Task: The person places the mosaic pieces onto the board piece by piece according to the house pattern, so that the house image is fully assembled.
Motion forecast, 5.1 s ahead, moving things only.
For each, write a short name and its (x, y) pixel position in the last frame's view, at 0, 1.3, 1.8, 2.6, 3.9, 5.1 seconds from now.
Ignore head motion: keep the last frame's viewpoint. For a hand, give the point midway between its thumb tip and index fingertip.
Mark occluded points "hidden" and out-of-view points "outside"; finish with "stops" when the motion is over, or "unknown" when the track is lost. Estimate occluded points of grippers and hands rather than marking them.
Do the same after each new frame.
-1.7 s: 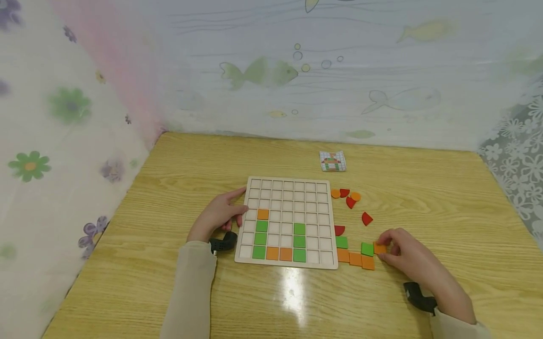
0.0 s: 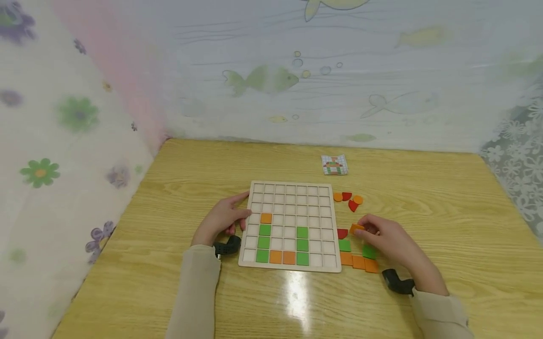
orange square tile: (357, 229) (317, 219) (313, 218) (292, 213) (280, 216) (278, 220)
right hand: (352, 232) (313, 221) (310, 219) (292, 214) (278, 214) (276, 217)

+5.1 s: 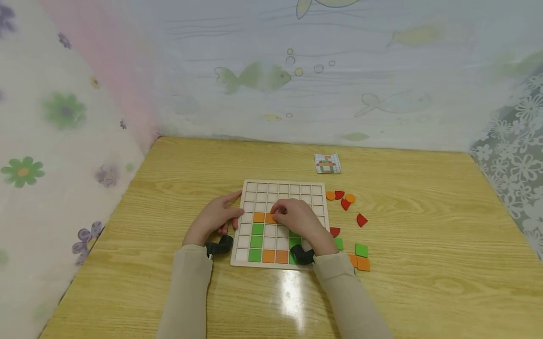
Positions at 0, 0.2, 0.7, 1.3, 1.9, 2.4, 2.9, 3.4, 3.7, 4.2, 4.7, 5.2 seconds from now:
right hand: (269, 216) (271, 214) (272, 213) (278, 221) (299, 232) (317, 240) (329, 247) (332, 251) (333, 252) (335, 259) stops

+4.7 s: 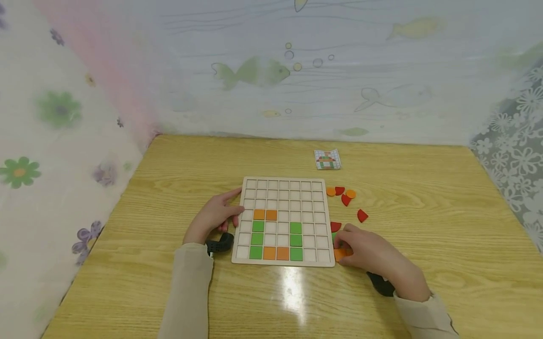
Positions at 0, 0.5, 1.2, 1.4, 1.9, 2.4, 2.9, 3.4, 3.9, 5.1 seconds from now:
orange square tile: (340, 254) (341, 252) (337, 237) (334, 235) (320, 225) (306, 216) (298, 212) (292, 213) (289, 213) (284, 215)
right hand: (335, 256) (337, 253) (331, 239) (329, 237) (315, 226) (300, 217) (295, 212) (288, 212) (286, 213) (282, 215)

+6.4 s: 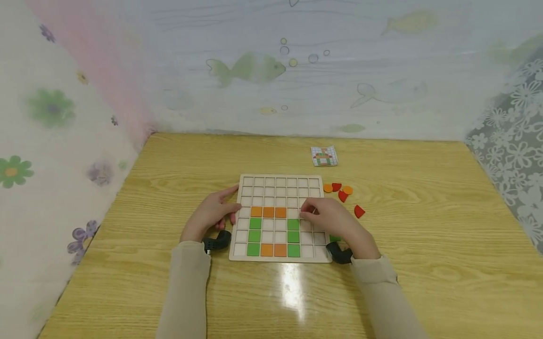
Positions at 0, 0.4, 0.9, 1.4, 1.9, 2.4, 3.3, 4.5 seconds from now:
orange square tile: (351, 252) (351, 252) (351, 252) (352, 251) (352, 252) (350, 250) (345, 237) (317, 214)
right hand: (298, 216) (310, 222) (333, 237) (341, 252) (342, 254) (343, 249) (339, 238) (313, 214)

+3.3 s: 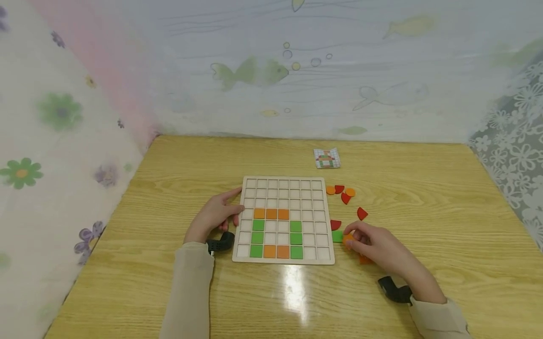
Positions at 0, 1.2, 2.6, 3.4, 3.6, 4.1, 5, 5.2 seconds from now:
orange square tile: (348, 238) (320, 216) (298, 213) stops
right hand: (342, 240) (316, 216) (296, 212) (294, 215) (294, 214) (293, 212) (307, 204) (311, 203)

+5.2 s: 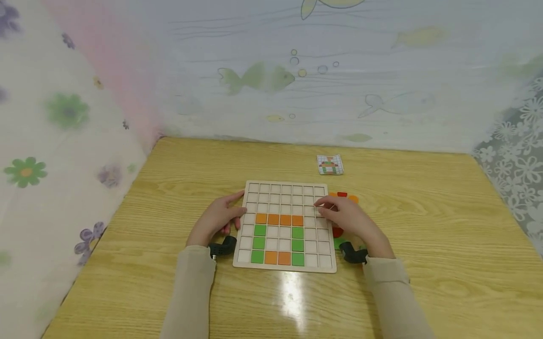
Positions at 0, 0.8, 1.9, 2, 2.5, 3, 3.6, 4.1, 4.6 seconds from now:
red quarter-circle tile: hidden (348, 204) (346, 208) (346, 209) (351, 210) (352, 206) (344, 207) (336, 206) (331, 203)
right hand: (314, 209) (340, 206) (342, 210) (342, 211) (345, 211) (343, 209) (337, 207) (332, 206) (328, 203)

